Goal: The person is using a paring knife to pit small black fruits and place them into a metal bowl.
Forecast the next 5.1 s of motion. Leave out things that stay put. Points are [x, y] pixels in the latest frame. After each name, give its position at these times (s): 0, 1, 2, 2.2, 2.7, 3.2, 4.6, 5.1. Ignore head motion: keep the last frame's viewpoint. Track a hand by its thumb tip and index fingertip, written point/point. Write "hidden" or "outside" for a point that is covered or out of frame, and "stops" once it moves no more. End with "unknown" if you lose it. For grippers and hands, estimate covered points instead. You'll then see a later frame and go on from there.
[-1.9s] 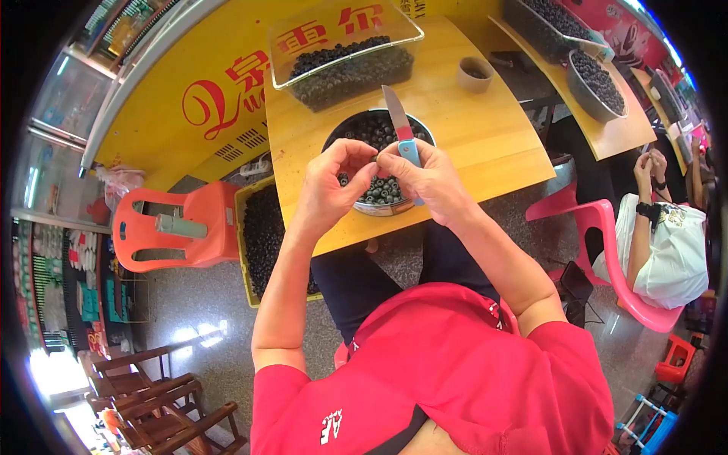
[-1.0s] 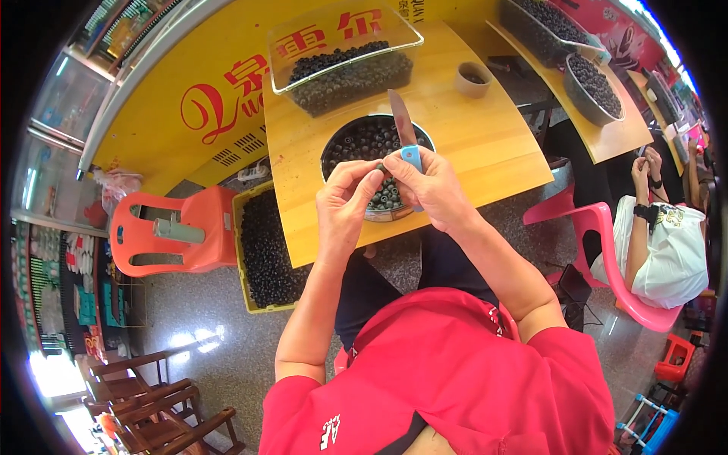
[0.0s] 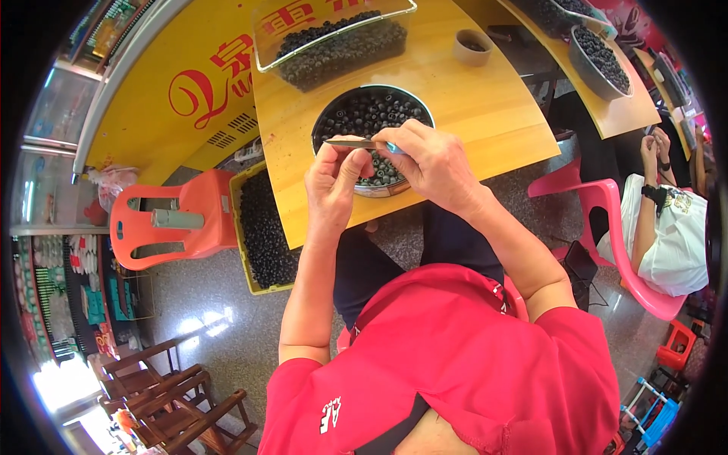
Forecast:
paring knife with blue handle: [371, 144] [360, 142] [376, 130] [374, 127] [400, 110] [434, 111] [399, 104] [402, 107]
small black fruit: [366, 149] [354, 148] [365, 159] [358, 145] [270, 161] hidden hidden hidden
left hand: [363, 151]/[364, 146] [348, 156]/[354, 146] [357, 166]/[366, 154] [353, 156]/[359, 143] [273, 167]/[270, 158] [262, 175]/[257, 168] [375, 143]/[368, 130] [374, 147]/[373, 134]
right hand: [388, 151]/[386, 139] [371, 156]/[374, 146] [393, 137]/[394, 129] [372, 148]/[378, 149] [391, 129]/[387, 137] [422, 119]/[420, 128] [382, 125]/[380, 129] [383, 127]/[382, 132]

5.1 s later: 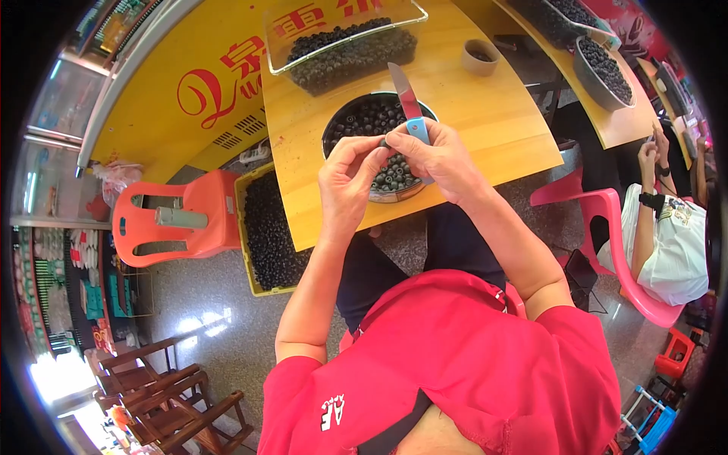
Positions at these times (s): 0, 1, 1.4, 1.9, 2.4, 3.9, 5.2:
paring knife with blue handle: [413, 114] [389, 141] [398, 124] [389, 130] [381, 148] [451, 128] [417, 124]
left hand: [384, 152]/[383, 139] [379, 150]/[380, 142] [379, 153]/[379, 144] [375, 154]/[377, 145] [376, 153]/[376, 143] [263, 233]/[255, 232] [388, 158]/[389, 129]
right hand: [394, 133]/[392, 138] [408, 147]/[405, 136] [395, 141]/[399, 144] [391, 146]/[391, 139] [404, 154]/[391, 134] [440, 138]/[434, 148] [396, 144]/[396, 143]

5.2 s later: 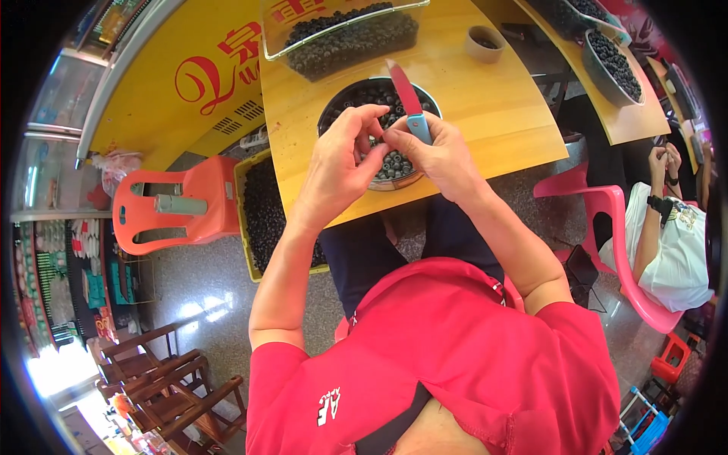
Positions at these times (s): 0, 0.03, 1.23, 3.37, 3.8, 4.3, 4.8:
paring knife with blue handle: [414, 111] [413, 110] [379, 134] [404, 113] [406, 112] [386, 139] [391, 131]
left hand: [383, 146]/[385, 117] [383, 145]/[383, 115] [372, 141]/[372, 132] [380, 151]/[381, 136] [379, 149]/[380, 135] [376, 145]/[378, 132] [380, 149]/[380, 138]
right hand: [392, 132]/[392, 131] [393, 131]/[392, 131] [394, 142]/[392, 126] [394, 127]/[392, 140] [394, 130]/[392, 140] [404, 146]/[403, 135] [413, 139]/[410, 128]

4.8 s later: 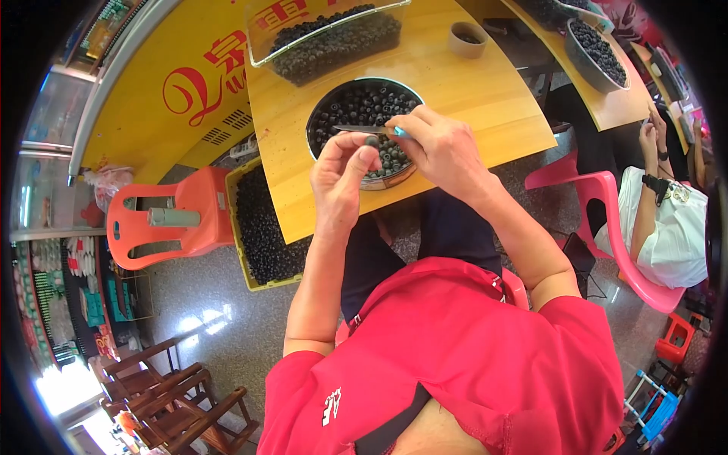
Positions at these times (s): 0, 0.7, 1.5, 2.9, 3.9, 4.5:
paring knife with blue handle: [379, 130] [410, 112] [452, 111] [439, 119] [442, 119] [446, 118]
small black fruit: [371, 141] [276, 166] hidden hidden hidden hidden
left hand: [369, 148]/[368, 137] [286, 174]/[277, 164] [292, 156]/[289, 143] [378, 135]/[370, 131] stops
right hand: [401, 136]/[398, 125] [400, 125]/[396, 138] [437, 120]/[430, 128] [427, 125]/[420, 130] stops

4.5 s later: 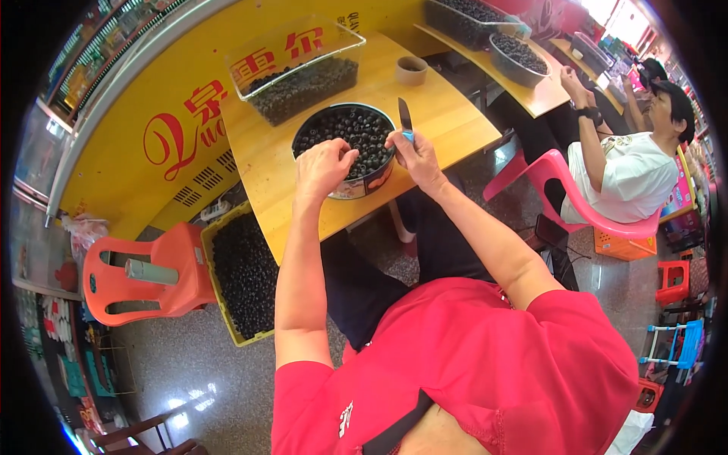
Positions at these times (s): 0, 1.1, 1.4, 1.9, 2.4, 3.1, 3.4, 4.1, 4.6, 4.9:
paring knife with blue handle: [407, 129] [406, 137] [406, 139] [405, 136] [380, 110] [370, 108] [351, 132] [352, 139] [369, 114] [348, 133]
small black fruit: hidden hidden hidden hidden [356, 130] [349, 137] [345, 135] [338, 145] [351, 149] [335, 142]
left hand: [355, 152]/[346, 152] [353, 145]/[349, 139] [355, 152]/[357, 144] [335, 155]/[337, 149] [353, 139]/[349, 130] [350, 144]/[347, 138] [343, 139]/[341, 138] [334, 148]/[337, 143] [347, 154]/[345, 146] [332, 149]/[332, 144]
right hand: [396, 135]/[389, 141] [397, 141]/[389, 149] [396, 143]/[389, 150] [396, 140]/[388, 146] [366, 127]/[363, 129] [361, 125]/[358, 135] [363, 135]/[362, 130] [367, 145]/[366, 136] [354, 133]/[354, 142] [358, 144]/[353, 130]

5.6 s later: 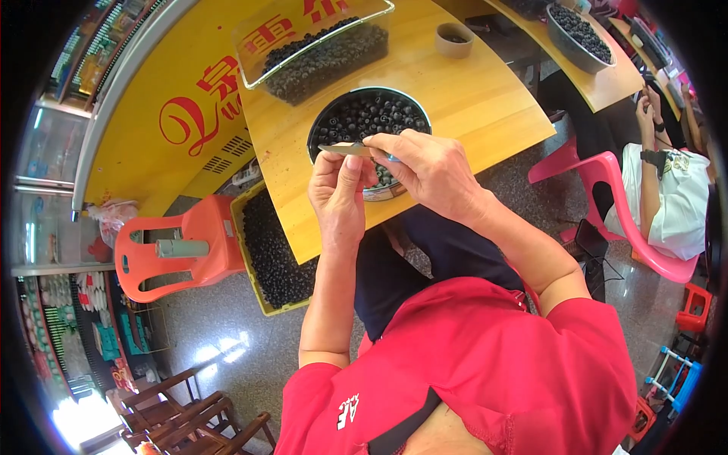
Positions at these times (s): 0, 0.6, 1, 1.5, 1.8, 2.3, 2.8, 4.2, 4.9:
paring knife with blue handle: [366, 150] [364, 149] [381, 123] [418, 113] [438, 112] [446, 115] [408, 108] [394, 111] [442, 100]
small black fruit: [355, 154] [342, 156] [360, 152] [266, 182] [251, 228] hidden hidden hidden hidden
small black fruit: hidden hidden hidden hidden hidden hidden [383, 132] [373, 146] [256, 221]
left hand: [352, 156]/[353, 151] [335, 164]/[339, 159] [359, 161]/[357, 150] [272, 190]/[264, 185] [256, 222]/[248, 222] [392, 141]/[386, 133] [381, 138]/[378, 128] [372, 153]/[371, 139] [260, 221]/[253, 219]
right hand: [386, 156]/[378, 140] [389, 159]/[387, 148] [370, 149]/[378, 151] [404, 132]/[402, 140] [427, 124]/[426, 134] [436, 126]/[431, 136] [396, 126]/[391, 130] [383, 131]/[384, 141] [433, 113]/[427, 121]

